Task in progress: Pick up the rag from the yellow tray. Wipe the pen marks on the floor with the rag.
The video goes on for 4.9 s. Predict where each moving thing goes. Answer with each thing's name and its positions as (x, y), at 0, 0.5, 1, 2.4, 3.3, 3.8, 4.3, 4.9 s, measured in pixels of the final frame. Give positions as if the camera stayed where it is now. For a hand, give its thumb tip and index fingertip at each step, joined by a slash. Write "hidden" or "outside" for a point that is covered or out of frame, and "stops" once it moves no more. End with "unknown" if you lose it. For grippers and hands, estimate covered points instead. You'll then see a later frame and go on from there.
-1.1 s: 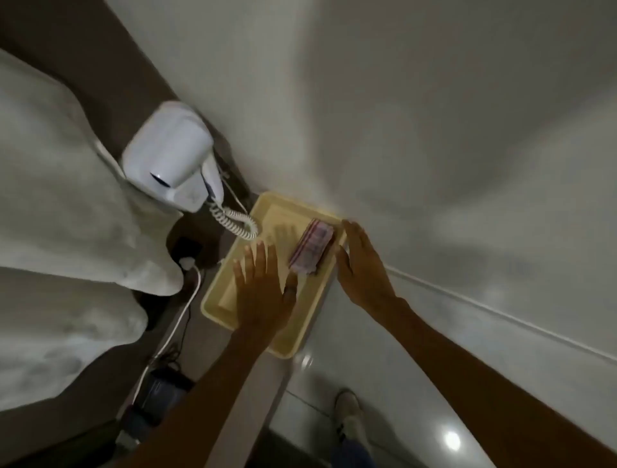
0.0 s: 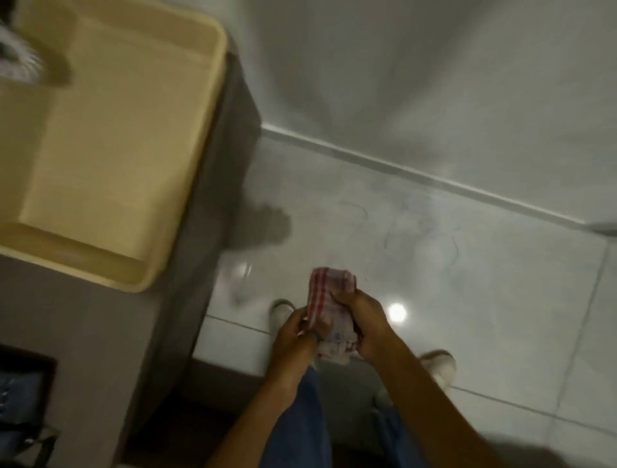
red and white checked rag: (332, 314) (416, 282) (446, 265) (391, 259) (398, 222) (420, 213) (372, 210) (352, 216)
left hand: (323, 324)/(324, 314) (323, 263)/(312, 247) (322, 229)/(315, 211) stops
right hand: (330, 298)/(327, 296) (412, 295)/(421, 275) (436, 258)/(442, 245) (387, 265)/(384, 248) (390, 221)/(391, 203) (414, 208)/(422, 193) (367, 208)/(372, 189) (342, 217)/(348, 197)

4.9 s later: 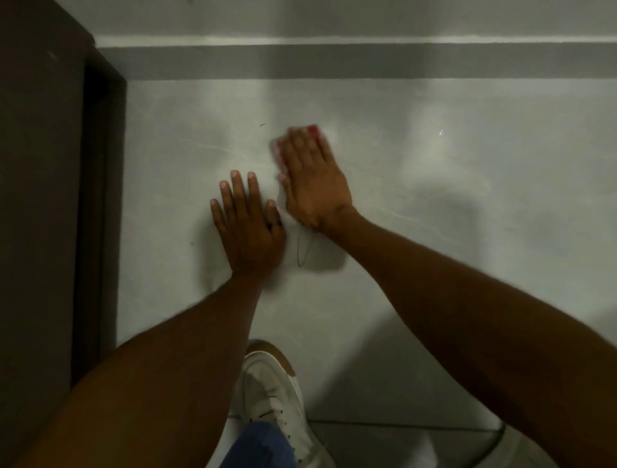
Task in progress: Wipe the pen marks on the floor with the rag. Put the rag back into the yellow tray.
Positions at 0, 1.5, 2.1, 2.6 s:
red and white checked rag: (303, 159) (415, 177) (300, 223) hidden
left hand: (263, 202)/(242, 174) (263, 204)/(246, 176) (194, 246)/(296, 288) unknown
right hand: (284, 166)/(286, 128) (406, 181)/(414, 139) (353, 169)/(270, 106) unknown

